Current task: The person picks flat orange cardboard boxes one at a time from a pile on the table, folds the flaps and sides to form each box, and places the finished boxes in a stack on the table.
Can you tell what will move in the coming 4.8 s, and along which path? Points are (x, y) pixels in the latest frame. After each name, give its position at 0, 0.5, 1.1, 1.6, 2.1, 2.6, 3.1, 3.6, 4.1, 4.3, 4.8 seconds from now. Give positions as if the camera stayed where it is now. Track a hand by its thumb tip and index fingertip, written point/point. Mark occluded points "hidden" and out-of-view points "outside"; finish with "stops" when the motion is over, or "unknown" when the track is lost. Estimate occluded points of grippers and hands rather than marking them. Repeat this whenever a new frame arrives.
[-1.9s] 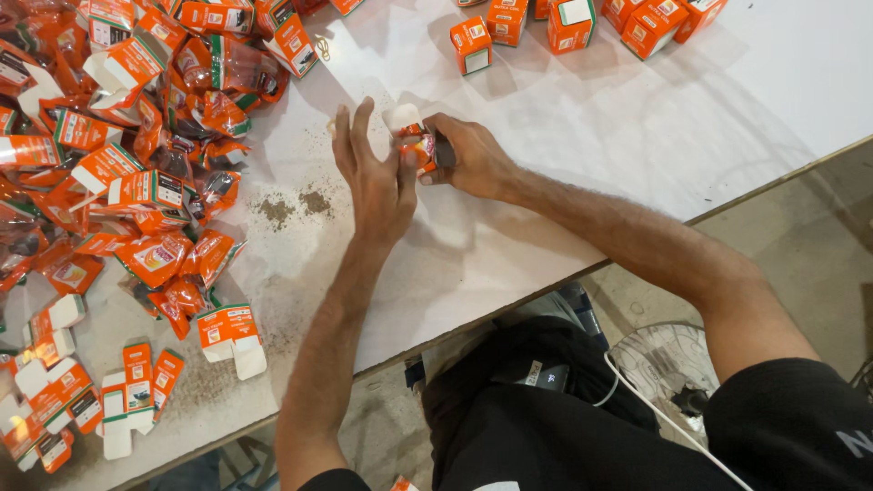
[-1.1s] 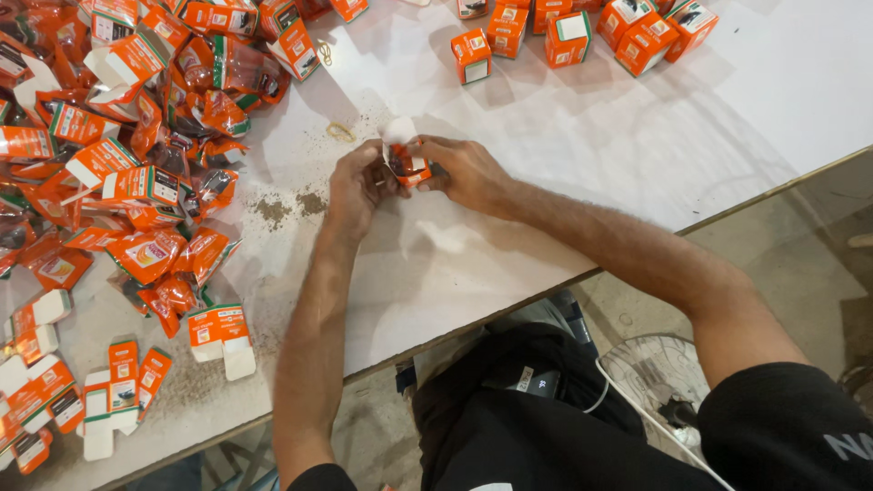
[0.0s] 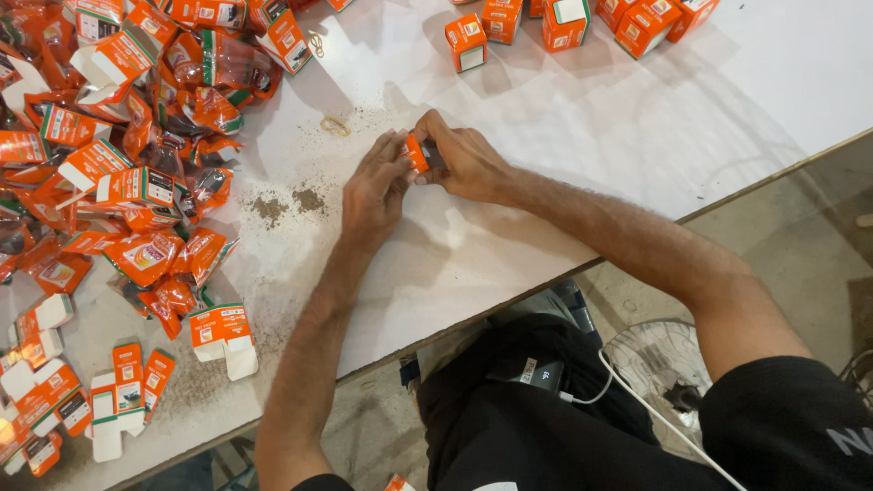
small orange cardboard box: (285, 42) (285, 42) (411, 100) (413, 138) (407, 154) (403, 156) (405, 154) (406, 153) hidden hidden hidden
small orange cardboard box: (340, 4) (340, 4) (340, 4) (340, 4) (340, 4) (340, 4) (340, 4) (340, 4) (340, 4) outside (421, 54)
orange plastic packet: (239, 64) (239, 64) (222, 55) (359, 125) (398, 149) (384, 151) hidden hidden hidden hidden hidden
left hand: (412, 170)/(408, 161) (309, 67)/(247, 25) (270, 94)/(275, 55) (380, 150)/(357, 141) (396, 156)/(392, 141) (389, 151)/(388, 144) (395, 166)/(392, 144) (395, 174)/(399, 160) (367, 118)/(350, 87) (352, 38)/outside outside
right hand: (410, 181)/(420, 134) (453, 66)/(460, 16) (415, 133)/(410, 78) (417, 168)/(416, 120) (406, 186)/(396, 134) (408, 179)/(398, 145) (403, 177)/(402, 134) (402, 179)/(397, 119) (453, 50)/outside (469, 50)/outside (431, 90)/(438, 41)

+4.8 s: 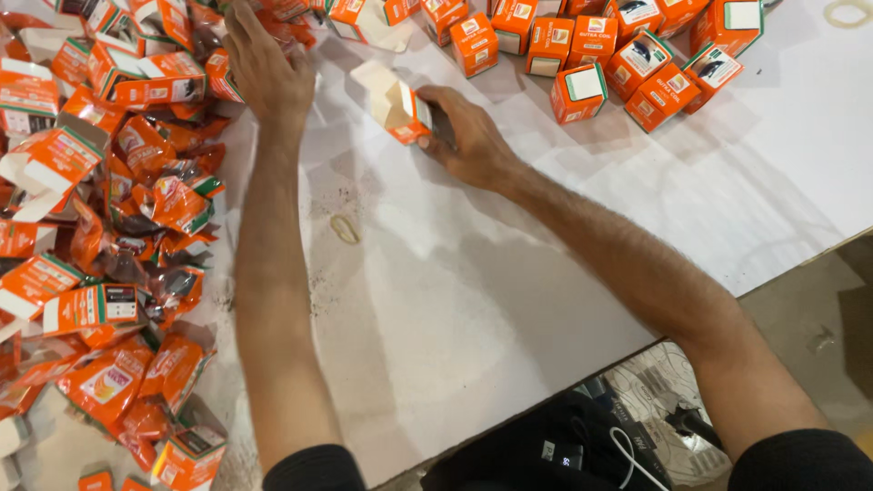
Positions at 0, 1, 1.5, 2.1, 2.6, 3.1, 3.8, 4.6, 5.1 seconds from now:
small orange cardboard box: (408, 115) (402, 215) (391, 225) (388, 222) (388, 220) (387, 220) (469, 74) stops
small orange cardboard box: (188, 460) (188, 460) (188, 460) (188, 460) (188, 460) (188, 460) (199, 433) (381, 266) (398, 267)
orange plastic packet: (280, 30) (383, 210) (379, 210) (367, 199) (372, 198) hidden hidden hidden hidden
orange plastic packet: (175, 371) (175, 371) (175, 371) (175, 371) (175, 371) (175, 371) (175, 371) (285, 295) (373, 275)
left hand: (294, 41)/outside (383, 224)/(374, 195) (371, 193)/(366, 176) (373, 199)/(366, 199) (373, 196)/(368, 198) (391, 224)/(386, 212) (244, 402)/(164, 405) (305, 281)/(277, 255) (387, 251)/(369, 225)
right hand: (419, 141)/(423, 92) (406, 233)/(385, 191) (400, 246)/(382, 200) (404, 231)/(379, 191) (409, 231)/(384, 207) (401, 230)/(405, 188) (416, 186)/(407, 133) (402, 256)/(379, 215) (395, 257)/(365, 219)

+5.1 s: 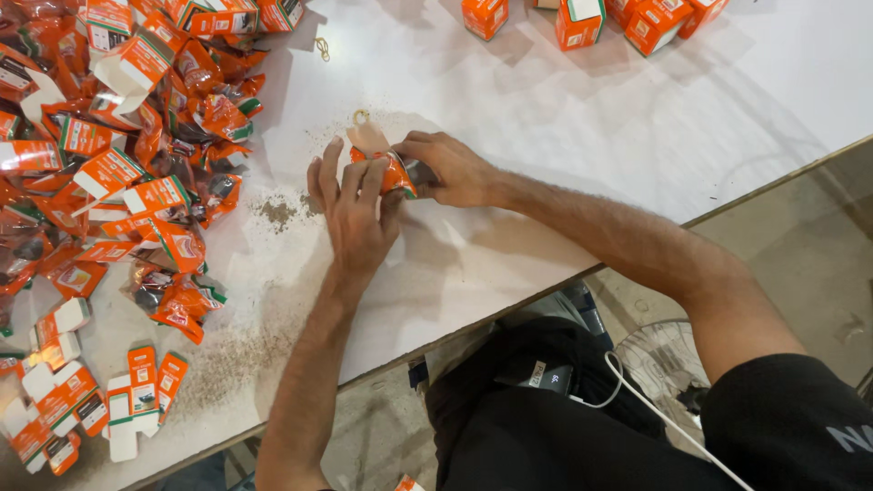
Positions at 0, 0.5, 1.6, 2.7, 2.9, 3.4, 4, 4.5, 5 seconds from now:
small orange cardboard box: (409, 176) (398, 179) (391, 179) (400, 173) (380, 126) hidden hidden hidden hidden
small orange cardboard box: hidden hidden hidden hidden hidden hidden hidden (415, 5) (446, 74)
small orange cardboard box: hidden hidden hidden hidden hidden hidden hidden (256, 68) (273, 55)
left hand: (403, 186)/(388, 159) (387, 175)/(349, 145) (367, 167)/(377, 165) (394, 200)/(394, 188) (368, 199)/(347, 178) (391, 215)/(369, 187) (292, 173)/(266, 146) (253, 73)/(244, 51) (287, 117)/(282, 105)
right hand: (411, 196)/(385, 156) (409, 198)/(387, 162) (419, 189)/(398, 171) (399, 199)/(382, 143) (384, 147)/(368, 104) outside (352, 14)/(330, 5) (416, 3)/outside (456, 89)/(451, 48)

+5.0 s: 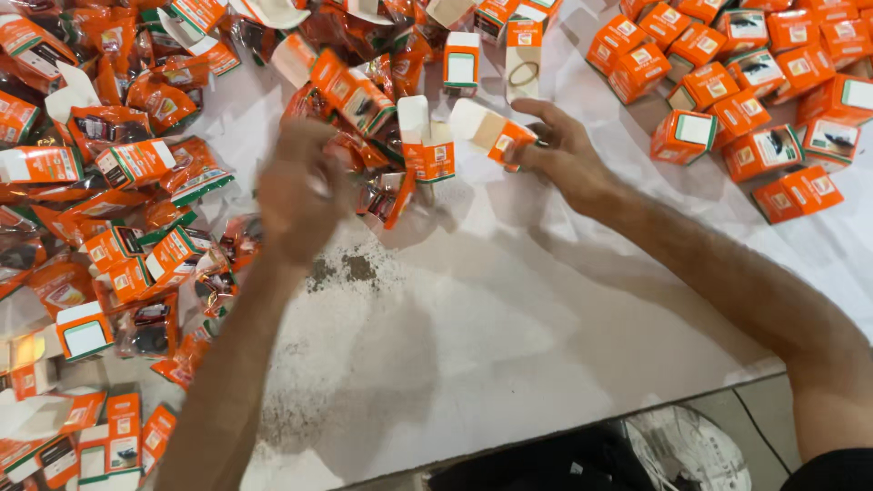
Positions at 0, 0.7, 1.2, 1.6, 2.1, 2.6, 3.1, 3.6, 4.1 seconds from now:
small orange cardboard box: (507, 142) (490, 255) (499, 265) (488, 258) (481, 265) (489, 266) (490, 260) (651, 107) (651, 107)
small orange cardboard box: (430, 154) (430, 154) (430, 154) (430, 154) (430, 154) (430, 154) (430, 154) (496, 128) (518, 216)
orange plastic packet: (386, 196) (407, 228) (470, 229) (463, 231) hidden hidden hidden hidden hidden
orange plastic packet: hidden (364, 157) (364, 157) (364, 157) (364, 157) (364, 157) (364, 157) (364, 157) (396, 129)
left hand: (334, 156)/(331, 143) (422, 241)/(410, 228) (466, 247)/(467, 230) (468, 230)/(472, 215) (449, 227)/(456, 226) (471, 258)/(472, 238) (466, 263)/(475, 256) (479, 117)/(479, 101) (396, 146)/(394, 114)
right hand: (512, 156)/(513, 110) (477, 279)/(479, 230) (466, 281)/(471, 233) (472, 276)/(482, 225) (480, 271)/(471, 231) (474, 263)/(487, 220) (481, 270)/(481, 256) (517, 197)/(551, 133) (495, 223)/(505, 172)

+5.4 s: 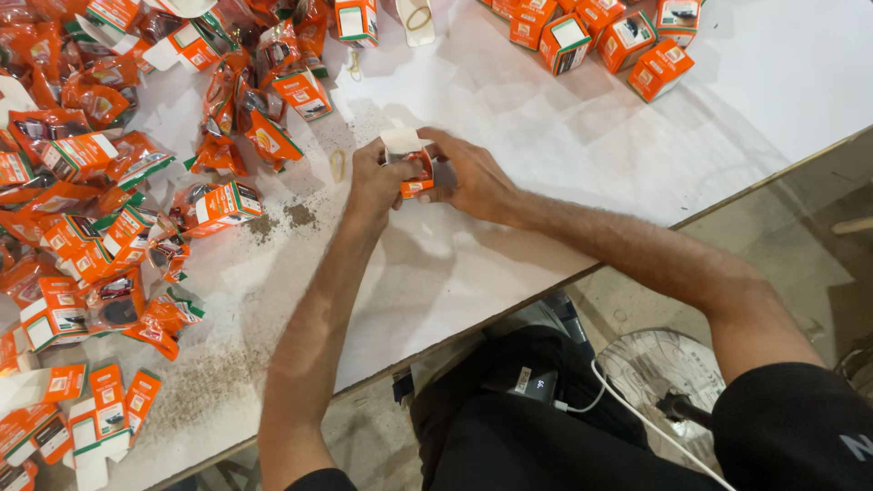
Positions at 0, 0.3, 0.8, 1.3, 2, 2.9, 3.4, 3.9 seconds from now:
small orange cardboard box: (417, 172) (416, 176) (420, 176) (424, 171) (503, 27) stops
small orange cardboard box: (303, 94) (303, 94) (303, 94) (303, 94) (403, 116) (423, 170) (417, 170) (409, 174)
orange plastic packet: (271, 140) (271, 140) (271, 140) (271, 140) (271, 140) (397, 153) (398, 163) (392, 167)
left hand: (417, 165)/(416, 154) (413, 178)/(413, 157) (403, 171)/(407, 151) (417, 192)/(415, 183) (412, 124)/(397, 122) (411, 184)/(399, 165) (403, 155)/(372, 131) (400, 175)/(389, 166)
right hand: (420, 200)/(420, 140) (424, 199)/(410, 159) (420, 195)/(424, 155) (419, 198)/(422, 155) (421, 185)/(419, 115) (425, 199)/(408, 151) (425, 196)/(410, 147) (425, 197)/(413, 136)

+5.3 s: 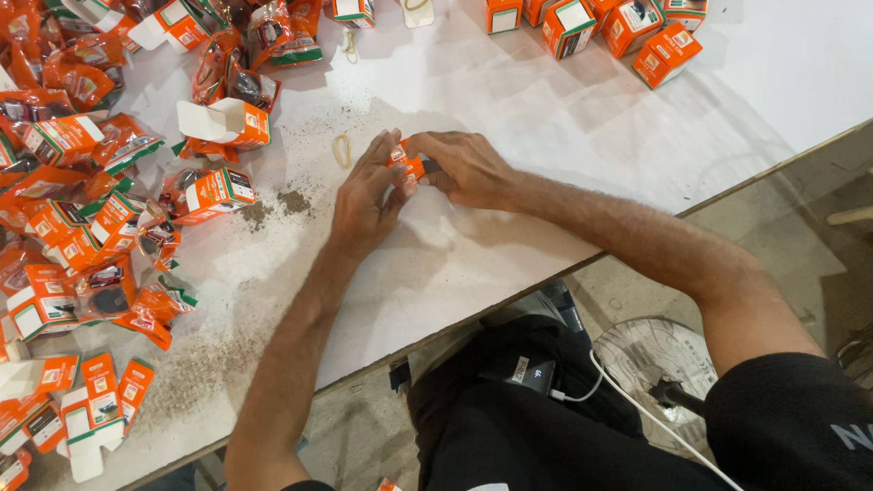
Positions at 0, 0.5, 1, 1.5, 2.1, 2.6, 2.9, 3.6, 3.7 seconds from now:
small orange cardboard box: (406, 164) (476, 33) stops
small orange cardboard box: (239, 124) (260, 120) (413, 144) (432, 152) (424, 151) (409, 160) stops
orange plastic packet: (254, 89) (254, 89) (266, 93) (399, 146) (405, 148) (399, 149) hidden hidden hidden
left hand: (407, 180)/(403, 168) (281, 137)/(268, 98) (283, 105)/(261, 89) (401, 160)/(393, 155) (401, 149)/(371, 128) (385, 149)/(389, 145) (398, 149)/(402, 130) (406, 179)/(410, 162) (405, 179)/(401, 164)
right hand: (423, 183)/(413, 155) (431, 148)/(429, 76) (419, 170)/(413, 118) (425, 182)/(420, 136) (417, 183)/(414, 127) (421, 180)/(404, 145) (417, 179)/(420, 143) stops

